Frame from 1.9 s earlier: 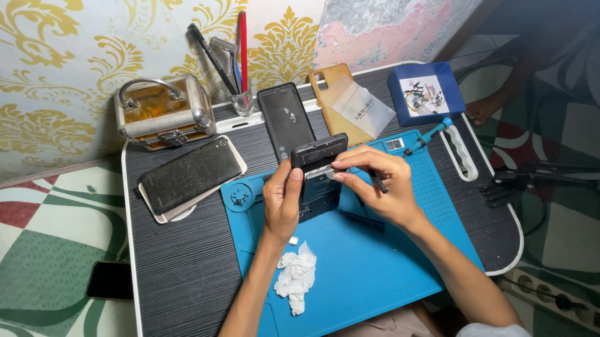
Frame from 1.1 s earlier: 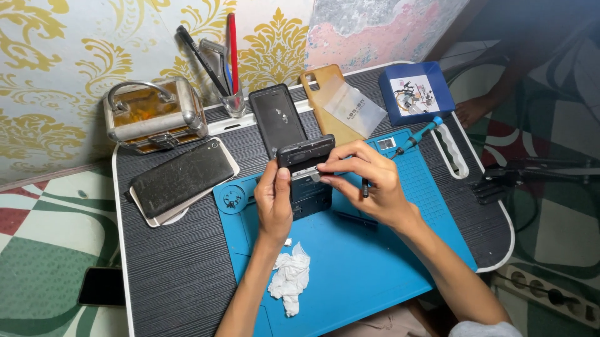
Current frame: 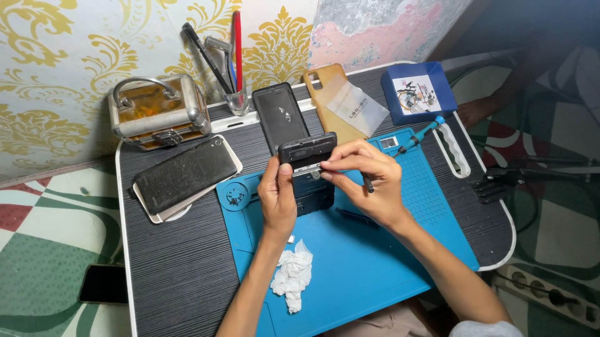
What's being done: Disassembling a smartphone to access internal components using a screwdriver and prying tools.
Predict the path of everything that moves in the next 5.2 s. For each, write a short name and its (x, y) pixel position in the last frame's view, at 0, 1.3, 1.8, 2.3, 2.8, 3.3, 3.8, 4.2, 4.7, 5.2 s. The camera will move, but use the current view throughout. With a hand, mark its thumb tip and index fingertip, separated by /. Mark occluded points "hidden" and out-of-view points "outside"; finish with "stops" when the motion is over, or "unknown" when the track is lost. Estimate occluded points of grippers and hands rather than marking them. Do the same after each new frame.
black smartphone with back cover removed: (308, 175) (309, 177) (312, 180) (319, 182) (303, 177) (307, 181) (311, 184) (310, 183) (304, 187) (307, 192)
small black screwdriver: (367, 182) (354, 192) (360, 165) (374, 162) (366, 169) (359, 176) (363, 168) (360, 170) (339, 177) (340, 175)
left hand: (283, 166)/(297, 152) (289, 166)/(299, 152) (295, 172)/(305, 159) (302, 176)/(315, 165) (280, 163)/(291, 152) (276, 158)/(280, 141) (276, 159)/(305, 147) (269, 160)/(308, 146) (267, 153)/(315, 141) (272, 154)/(313, 143)
right hand: (321, 171)/(322, 164) (324, 167)/(319, 161) (323, 170)/(319, 155) (333, 176)/(329, 161) (315, 174)/(322, 139) (323, 174)/(323, 155) (326, 165)/(324, 150) (323, 160)/(325, 142) (323, 160)/(311, 146) (322, 165)/(310, 153)

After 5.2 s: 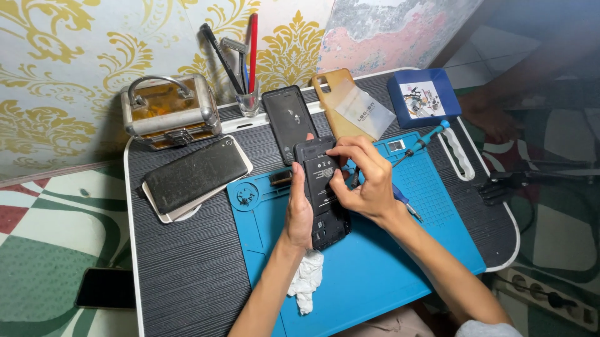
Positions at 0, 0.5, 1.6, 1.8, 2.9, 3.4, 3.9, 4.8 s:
black smartphone with back cover removed: (322, 193) (319, 191) (332, 199) (332, 201) (333, 209) (330, 209) stops
black phone battery: (322, 184) (319, 183) (339, 191) (338, 193) (345, 181) (339, 195) (357, 199) (336, 195)
small black screwdriver: (355, 176) (354, 184) hidden hidden (378, 158) (378, 163) (390, 162) (391, 167)
left hand: (289, 154)/(328, 144) (291, 156)/(322, 142) (302, 160)/(345, 155) (306, 163)/(347, 160) (312, 168)/(355, 176) (312, 165)/(355, 178) (304, 153)/(343, 155) (308, 160)/(356, 166)
right hand: (337, 167)/(327, 154) (334, 171)/(324, 154) (339, 177)/(334, 147) (338, 180)/(334, 152) (349, 165)/(348, 149) (341, 180)/(339, 153) (368, 172)/(359, 173) (345, 188)/(344, 164)

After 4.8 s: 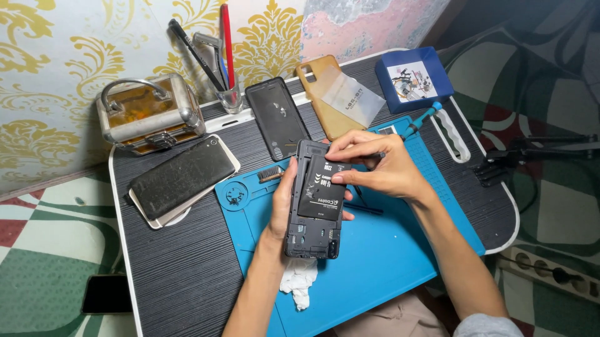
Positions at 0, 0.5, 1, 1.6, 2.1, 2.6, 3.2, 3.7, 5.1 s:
black smartphone with back cover removed: (317, 200) (317, 200) (315, 199) (312, 199) (309, 200) (310, 200) (312, 200) (316, 205) (314, 137)
black phone battery: (323, 189) (321, 187) (320, 186) (316, 184) (314, 187) (314, 186) (314, 189) (318, 197) (323, 133)
small black screwdriver: (378, 156) (373, 154) (370, 152) hidden hidden hidden hidden (355, 163) (386, 140)
left hand: (293, 154)/(344, 157) (294, 153)/(344, 156) (293, 151)/(340, 156) (287, 152)/(337, 157) (286, 154)/(333, 158) (287, 150)/(334, 161) (288, 152)/(334, 155) (311, 167)/(321, 185) (267, 166)/(264, 132)
right hand: (332, 181)/(329, 157) (329, 175)/(327, 155) (325, 173)/(322, 154) (324, 169)/(323, 152) (321, 173)/(318, 156) (318, 170)/(313, 156) (318, 173)/(311, 158) (324, 177)/(315, 152) (350, 136)/(358, 115)

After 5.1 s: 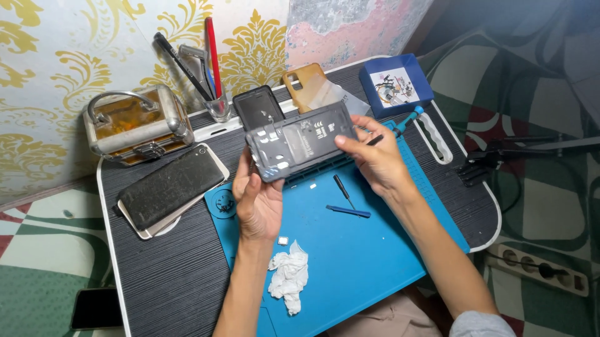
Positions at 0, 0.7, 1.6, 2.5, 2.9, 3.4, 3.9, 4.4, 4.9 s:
black smartphone with back cover removed: (302, 142) (279, 165) (275, 177) (270, 189) (259, 188) (268, 190) stops
black phone battery: (310, 139) (286, 171) (280, 186) (274, 196) (263, 196) (272, 198) stops
small black screwdriver: (371, 143) (340, 168) (352, 173) (354, 194) stops
blue-handled screwdriver with silver tip: (380, 187) (380, 187) (380, 187) (380, 187) (387, 146) (396, 104) (395, 125) (391, 123) (382, 127)
left hand: (256, 172)/(252, 139) (297, 176)/(235, 139) (298, 182)/(245, 124) (288, 194)/(246, 134) (275, 189)/(238, 135) (284, 193)/(249, 136) (287, 193)/(253, 139) (286, 192)/(254, 138) (288, 191)/(259, 142)
right hand: (337, 140)/(344, 120) (304, 180)/(305, 179) (353, 180)/(348, 162) (385, 180)/(387, 157) (386, 148)/(381, 146) (391, 104)/(400, 92) (383, 121)/(389, 124) (379, 123)/(384, 124) (366, 131)/(373, 130)

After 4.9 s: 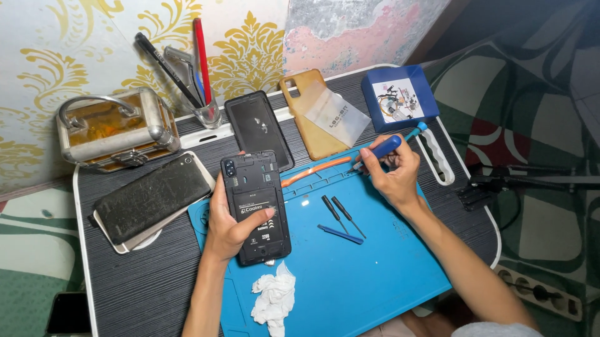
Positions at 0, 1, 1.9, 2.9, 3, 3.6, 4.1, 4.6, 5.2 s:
black smartphone with back cover removed: (256, 207) (262, 208) (265, 210) (263, 211) (263, 211) (264, 211) (268, 209) (267, 209) (272, 207)
black phone battery: (259, 216) (264, 217) (266, 220) (264, 221) (264, 221) (265, 221) (269, 220) stops
blue-handled screwdriver with silver tip: (378, 153) (375, 149) (323, 172) (329, 171) (329, 171) (329, 172) (325, 174) (320, 176) (325, 192)
left hand: (273, 211)/(245, 156) (285, 215)/(244, 153) (276, 203)/(250, 154) (272, 202)/(244, 153) (272, 201)/(244, 153) (271, 201)/(244, 154) (290, 213)/(284, 188) (284, 207)/(283, 199) (286, 210)/(284, 204)
right hand: (362, 148)/(368, 148) (372, 141)/(370, 141) (324, 161)/(321, 162) (329, 163)/(328, 162) (328, 163)/(328, 162) (327, 164)/(327, 163) (324, 165)/(324, 164) (319, 168)/(319, 165) (318, 188)/(324, 186)

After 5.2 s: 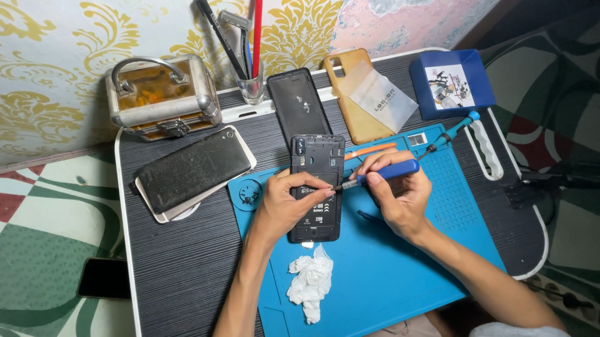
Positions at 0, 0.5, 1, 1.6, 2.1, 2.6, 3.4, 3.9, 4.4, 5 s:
blue-handled screwdriver with silver tip: (377, 176) (378, 174) (376, 175) (376, 177) (373, 180) (374, 178) (380, 174) (376, 176) (371, 165) (370, 172)
left hand: (331, 192)/(329, 186) (332, 194)/(331, 186) (332, 194)/(332, 186) (334, 195)/(334, 187) (334, 195)/(334, 187) (334, 196)/(333, 186) (333, 196)/(305, 145) (332, 195)/(284, 135) (322, 194)/(292, 131) (322, 192)/(294, 130)
right hand: (369, 172)/(375, 170) (367, 173)/(371, 170) (364, 174)/(370, 172) (364, 178)/(369, 174) (359, 184)/(364, 172) (359, 186)/(378, 139) (362, 176)/(387, 173) (358, 176)/(378, 172) (383, 164)/(374, 125) (365, 178)/(363, 167)

